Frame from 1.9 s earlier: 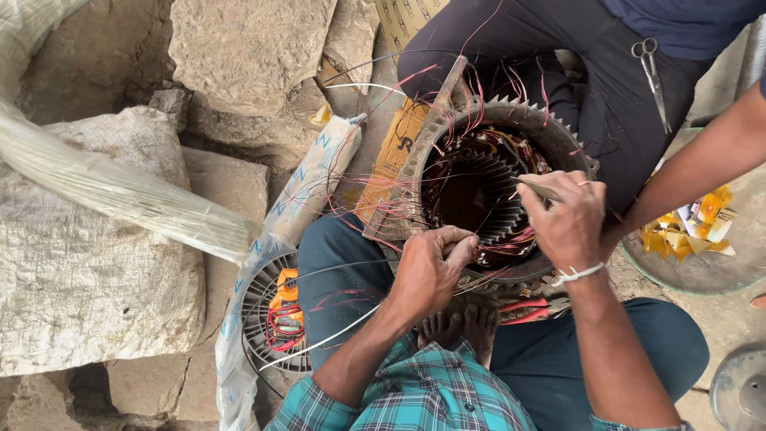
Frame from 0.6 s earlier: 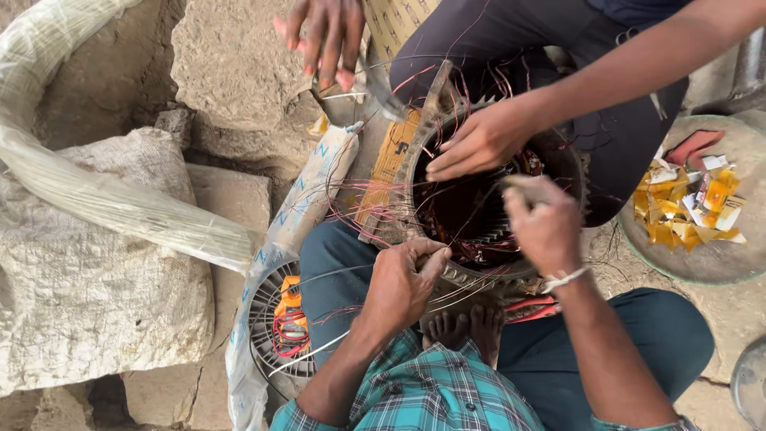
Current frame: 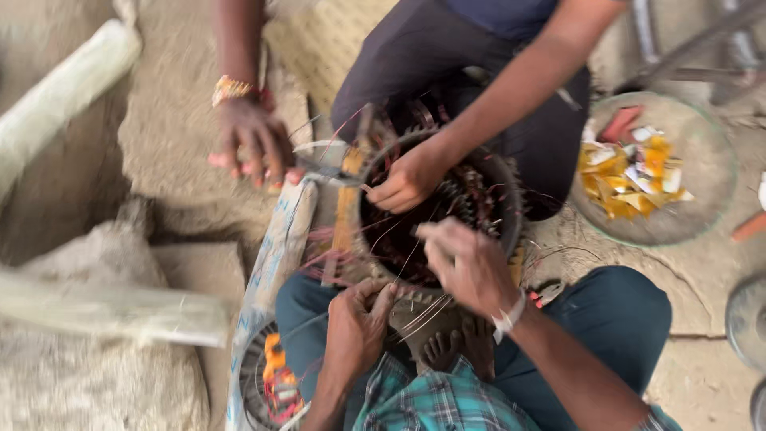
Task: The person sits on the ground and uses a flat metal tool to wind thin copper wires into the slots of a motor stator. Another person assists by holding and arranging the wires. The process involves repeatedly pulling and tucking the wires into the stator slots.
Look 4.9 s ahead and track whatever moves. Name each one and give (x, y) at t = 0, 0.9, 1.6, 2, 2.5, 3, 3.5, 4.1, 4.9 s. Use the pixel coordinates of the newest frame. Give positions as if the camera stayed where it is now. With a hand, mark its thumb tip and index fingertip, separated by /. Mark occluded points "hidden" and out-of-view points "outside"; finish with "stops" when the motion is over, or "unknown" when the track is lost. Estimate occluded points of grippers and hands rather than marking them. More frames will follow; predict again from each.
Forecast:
flat metal scraper blade: (440, 243) (495, 216) (460, 231) (470, 262) (442, 270) (452, 269) (442, 319) (505, 234) (498, 226)
thin copper wire lead: (408, 257) hidden (425, 258) (422, 257) (421, 254) (420, 257) (422, 252) (442, 255) (439, 260)
left hand: (389, 291)/(388, 292) (368, 306)/(380, 282) (404, 313)/(401, 313) (404, 317)/(397, 313) (402, 319)/(401, 321) (402, 318)/(406, 322) (399, 316)/(410, 319) (420, 320)/(425, 302) (416, 318)/(414, 308)
right hand: (431, 251)/(424, 241) (478, 223)/(473, 216) (453, 234)/(450, 217) (456, 269)/(446, 252) (441, 286)/(428, 273) (447, 277)/(439, 269) (433, 299)/(421, 285) (491, 243)/(482, 230) (484, 233)/(476, 225)

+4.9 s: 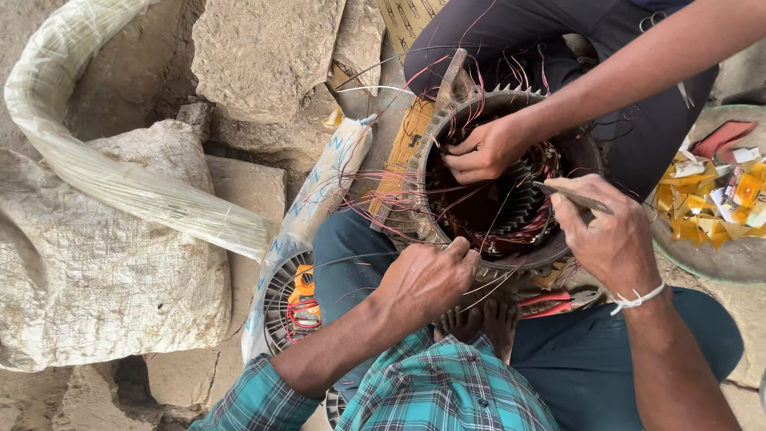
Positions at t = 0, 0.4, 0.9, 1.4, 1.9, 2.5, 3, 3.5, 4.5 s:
flat metal scraper blade: (572, 198) (511, 221) (493, 235) (562, 189) (504, 237) (560, 193) (518, 247) (553, 190) (541, 188)
thin copper wire lead: (496, 219) (481, 231) (486, 219) (493, 205) (499, 197) (490, 213) (487, 209) (488, 204) (508, 214)
left hand: (456, 271)/(457, 261) (452, 272)/(453, 261) (445, 267)/(449, 253) (455, 263)/(456, 250) (464, 252)/(465, 237) (466, 262)/(469, 252) (456, 262)/(462, 259) (464, 252)/(461, 248) (482, 276)/(474, 271)
right hand: (553, 202)/(546, 192) (496, 218)/(488, 209) (485, 225)/(481, 216) (545, 190)/(540, 178) (478, 245)/(475, 256) (550, 193)/(545, 182) (510, 248)/(500, 234) (536, 183)/(533, 171) (523, 202)/(517, 191)

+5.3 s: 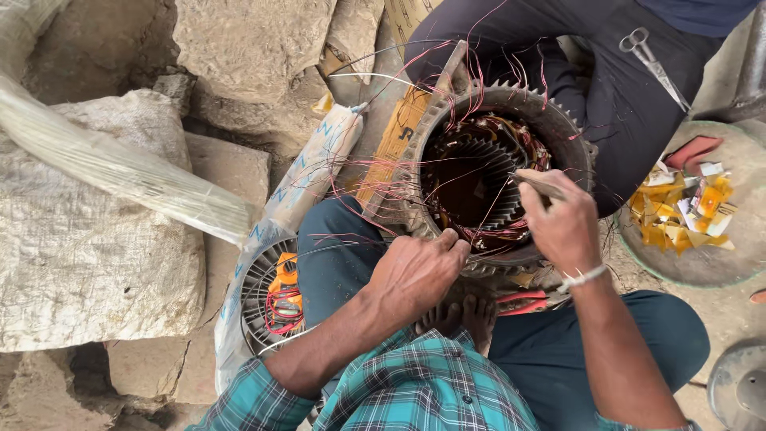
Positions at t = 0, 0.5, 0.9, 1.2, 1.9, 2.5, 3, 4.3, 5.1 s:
flat metal scraper blade: (539, 187) (518, 194) (510, 195) (541, 214) (565, 192) (531, 239) (515, 193) (539, 183) (548, 193)
thin copper wire lead: (491, 210) (479, 202) (476, 203) (470, 183) (523, 214) (497, 209) (483, 202) (473, 190) (516, 229)
left hand: (446, 263)/(453, 248) (452, 253)/(460, 252) (449, 263)/(448, 247) (433, 226)/(439, 214) (496, 256)/(496, 249) (476, 284)/(491, 268) (459, 268)/(483, 235) (401, 214)/(417, 213) (507, 320)/(497, 309)
right hand: (520, 193)/(515, 182) (505, 200)/(500, 186) (496, 191)/(493, 179) (522, 217)/(513, 201) (550, 194)/(547, 181) (513, 241)/(502, 230) (502, 192)/(496, 179) (513, 179)/(512, 163) (535, 192)/(531, 179)

